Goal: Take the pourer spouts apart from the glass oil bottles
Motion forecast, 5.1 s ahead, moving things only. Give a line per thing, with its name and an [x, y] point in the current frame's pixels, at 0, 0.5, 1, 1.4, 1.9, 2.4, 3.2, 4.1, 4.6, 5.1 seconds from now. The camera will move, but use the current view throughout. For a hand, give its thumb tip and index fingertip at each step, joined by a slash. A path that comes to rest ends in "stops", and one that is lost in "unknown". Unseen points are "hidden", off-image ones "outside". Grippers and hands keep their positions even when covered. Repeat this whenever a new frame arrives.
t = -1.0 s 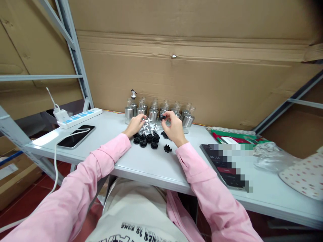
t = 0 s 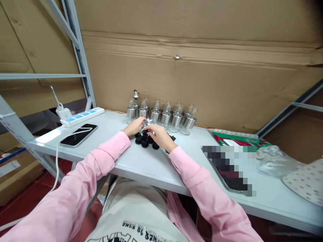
left hand: [142, 123]/[147, 121] [142, 124]/[148, 124] [140, 118]/[145, 118] [142, 119]/[146, 120] [142, 121]/[147, 121] [143, 122]/[147, 123] [144, 123]/[148, 124] [144, 123]/[147, 124] [145, 123]/[148, 125] [131, 93]/[129, 88]
right hand: [149, 133]/[144, 131] [148, 134]/[143, 131] [148, 135]/[145, 134] [144, 139]/[142, 138] [144, 138]/[144, 137] [151, 134]/[146, 132] [148, 134]/[142, 134] [147, 135]/[145, 137] [150, 133]/[143, 135] [157, 125]/[152, 126]

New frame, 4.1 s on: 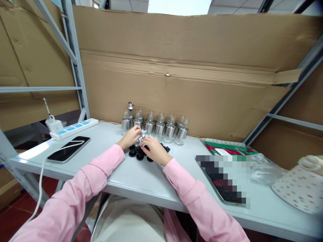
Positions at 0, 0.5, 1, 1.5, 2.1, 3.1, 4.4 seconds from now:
glass oil bottle with steel sleeve: [130, 119] [130, 119] [130, 119] [130, 119] [131, 102] [162, 130] [158, 133]
silver pourer spout: [131, 107] [131, 107] [131, 107] [130, 106] [132, 90] [164, 107] [154, 103]
black spout lever: [130, 103] [130, 103] [130, 103] [130, 102] [133, 85] [164, 98] [150, 100]
left hand: [139, 134]/[142, 135] [139, 135]/[143, 136] [126, 105]/[125, 101] [130, 106]/[131, 103] [132, 87]/[132, 85] [181, 109]/[169, 114] [170, 103]/[161, 102]
right hand: [142, 147]/[140, 148] [145, 145]/[138, 147] [151, 137]/[147, 137] [157, 133]/[152, 132] [161, 129]/[157, 124] [151, 136]/[161, 125] [154, 142]/[150, 137]

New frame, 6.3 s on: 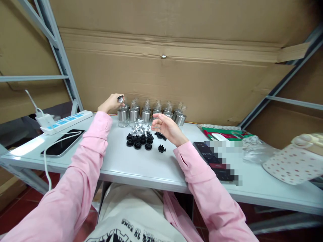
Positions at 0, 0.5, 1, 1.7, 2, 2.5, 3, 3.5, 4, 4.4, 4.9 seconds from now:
silver pourer spout: [121, 100] [120, 101] [121, 100] [133, 105] [140, 103] [148, 109] [159, 124] [154, 130] [152, 129] [141, 122] [139, 121]
black spout lever: hidden hidden hidden hidden hidden hidden [161, 117] [158, 124] [178, 116] [168, 131] [168, 138]
left hand: [124, 105]/[123, 104] [122, 105]/[123, 104] [123, 105]/[123, 104] [133, 107]/[134, 109] [144, 108]/[141, 105] [151, 113]/[150, 111] [161, 134]/[155, 129] [161, 142]/[156, 140] [161, 140]/[152, 138] [146, 123]/[142, 126] [145, 123]/[139, 125]
right hand: [159, 116]/[155, 117] [161, 115]/[157, 116] [168, 112]/[166, 112] [177, 109]/[175, 111] [177, 108]/[176, 111] [177, 108]/[174, 111] [160, 125]/[161, 119] [154, 126]/[155, 129] [186, 109]/[176, 120] [166, 133]/[169, 135] [174, 138]/[170, 139]

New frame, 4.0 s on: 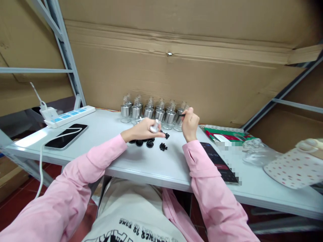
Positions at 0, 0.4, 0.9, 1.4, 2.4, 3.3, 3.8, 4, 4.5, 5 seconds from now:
silver pourer spout: [155, 127] [143, 119] [142, 119] [143, 121] [152, 132] [151, 131] [149, 128] [146, 125] stops
black spout lever: [182, 115] [170, 129] [170, 137] [168, 137] hidden hidden hidden hidden hidden hidden
small black spout cap: hidden hidden hidden hidden [154, 125] [156, 129] [156, 125] [161, 131] [161, 141] [160, 141]
left hand: [164, 137]/[154, 135] [149, 121]/[145, 123] [148, 120]/[141, 123] [150, 123]/[141, 127] [157, 141]/[147, 135] [154, 134]/[148, 133] [153, 131]/[147, 131] stops
right hand: [190, 108]/[179, 119] [168, 131]/[171, 134] [176, 137]/[171, 138] [174, 134]/[168, 135] [157, 126]/[155, 129] [156, 127]/[158, 131] [159, 125]/[155, 125] [166, 131]/[161, 132] [165, 142]/[161, 142] [164, 141]/[158, 141]

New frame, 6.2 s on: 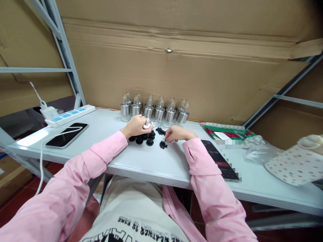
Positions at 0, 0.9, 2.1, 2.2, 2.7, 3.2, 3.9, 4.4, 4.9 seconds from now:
right hand: [169, 141]/[166, 141] [163, 137]/[166, 142] [158, 141]/[165, 143] [158, 141]/[164, 142] [159, 141]/[163, 141] [158, 143]/[160, 143] [159, 144]/[159, 143] [160, 149]/[159, 142] [167, 149]/[161, 141]

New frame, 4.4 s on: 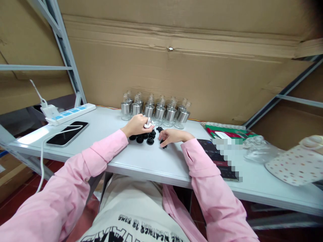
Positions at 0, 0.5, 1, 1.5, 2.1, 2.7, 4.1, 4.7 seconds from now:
silver pourer spout: [147, 124] [148, 124] [148, 124] [148, 124] [148, 124] [148, 124] [159, 122] [160, 117]
left hand: [153, 126]/[147, 127] [153, 126]/[147, 126] [153, 126]/[147, 126] [153, 126]/[147, 126] [154, 127]/[147, 127] [154, 127]/[147, 128] [156, 124]/[156, 119] [156, 114]/[153, 123]
right hand: [160, 148]/[159, 141] [167, 148]/[162, 140] [164, 147]/[161, 140] [163, 146]/[160, 139] [162, 137]/[163, 139] [167, 139]/[166, 139] [161, 112]/[159, 125] [168, 110]/[161, 124]

